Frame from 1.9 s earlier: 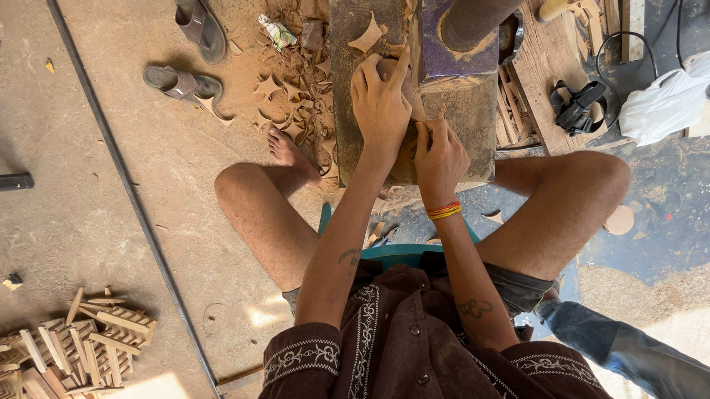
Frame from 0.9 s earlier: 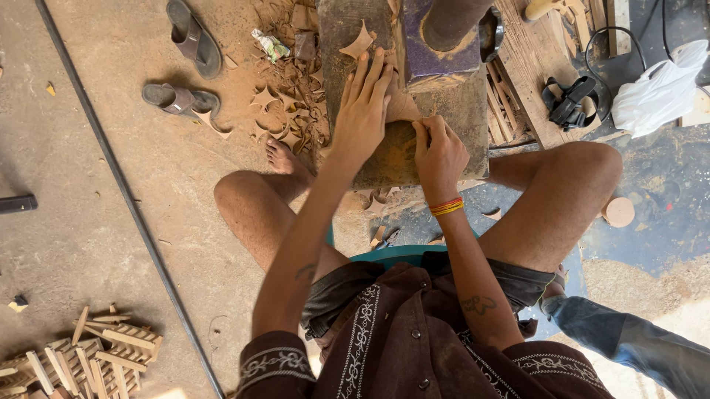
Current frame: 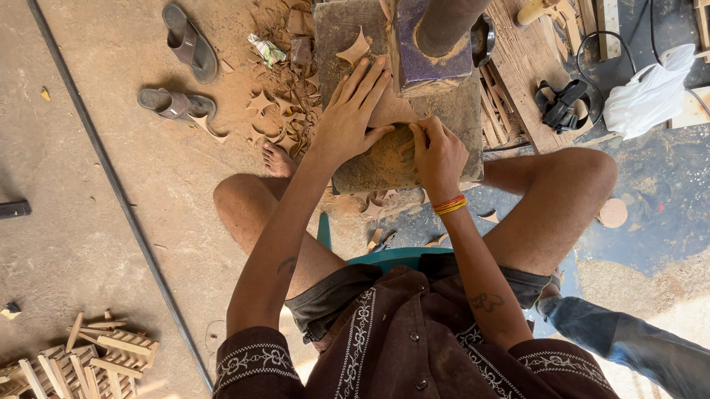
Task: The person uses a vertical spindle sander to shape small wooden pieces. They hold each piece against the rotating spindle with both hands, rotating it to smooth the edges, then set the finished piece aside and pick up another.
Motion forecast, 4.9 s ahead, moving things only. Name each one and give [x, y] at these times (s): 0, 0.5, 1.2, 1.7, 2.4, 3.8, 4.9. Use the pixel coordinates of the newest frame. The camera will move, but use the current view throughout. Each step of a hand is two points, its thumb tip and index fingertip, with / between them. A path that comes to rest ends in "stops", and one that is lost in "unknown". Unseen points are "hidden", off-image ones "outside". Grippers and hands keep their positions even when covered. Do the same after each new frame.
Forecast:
right hand: [413, 123]/[422, 128] [411, 123]/[421, 129] [411, 121]/[420, 127] [411, 120]/[421, 126] [412, 118]/[423, 124] [415, 112]/[420, 110] [422, 108]/[421, 109]

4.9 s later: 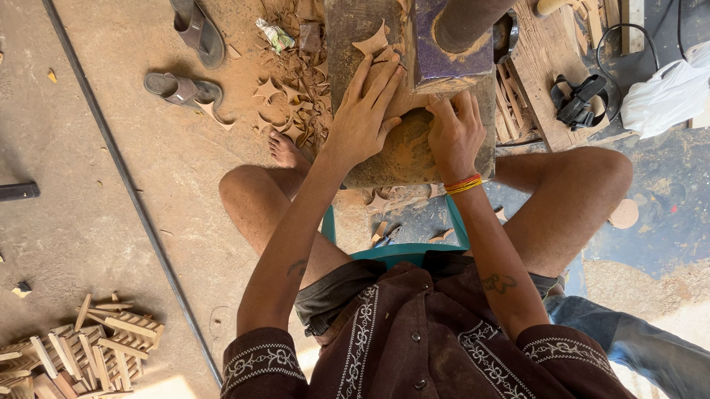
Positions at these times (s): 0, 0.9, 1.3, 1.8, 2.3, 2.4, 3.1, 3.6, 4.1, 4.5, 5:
right hand: [434, 102]/[433, 104] [434, 99]/[435, 103] [434, 98]/[438, 102] [433, 98]/[441, 99] [432, 97]/[442, 98] [432, 97]/[442, 98] [434, 94]/[444, 98] [437, 96]/[446, 94] [441, 92]/[447, 87] [450, 96]/[450, 88] [452, 94]/[455, 97]

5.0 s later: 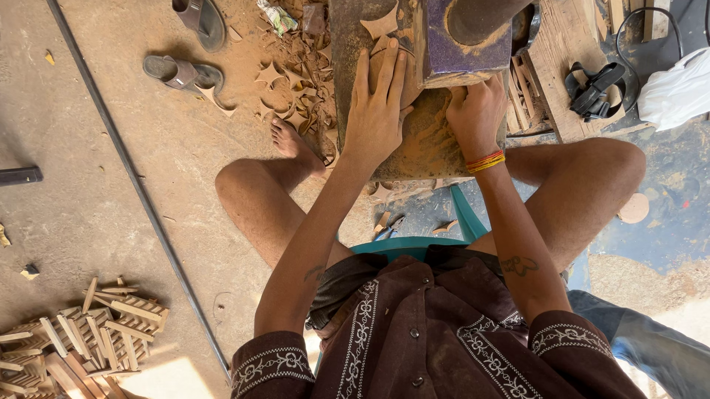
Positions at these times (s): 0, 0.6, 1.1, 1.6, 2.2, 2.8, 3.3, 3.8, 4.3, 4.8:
right hand: [462, 83]/[464, 86] [464, 83]/[468, 90] [463, 82]/[467, 84] [465, 78]/[468, 87] [459, 68]/[462, 65] [454, 58]/[458, 56] [458, 70]/[460, 71] [445, 60]/[453, 57] [442, 56]/[453, 46] [443, 57]/[455, 43]

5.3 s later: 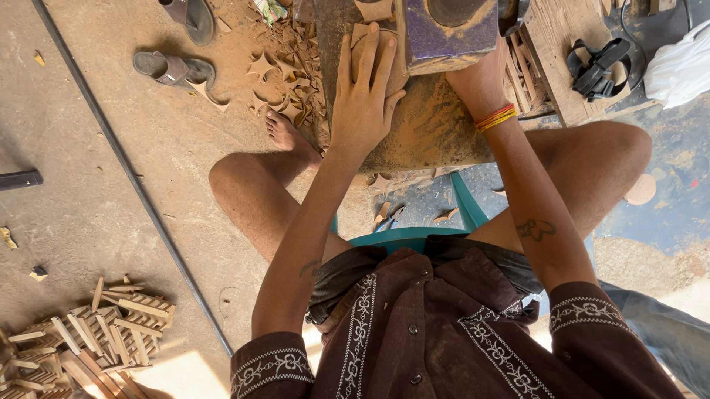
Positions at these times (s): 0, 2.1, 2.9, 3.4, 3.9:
flat rounded wooden workpiece: [379, 61] [377, 63] [376, 65] [378, 65] [369, 74]
left hand: [404, 92]/[392, 42] [408, 84]/[383, 43] [408, 85]/[382, 46] [405, 85]/[383, 42] [397, 87]/[358, 51]

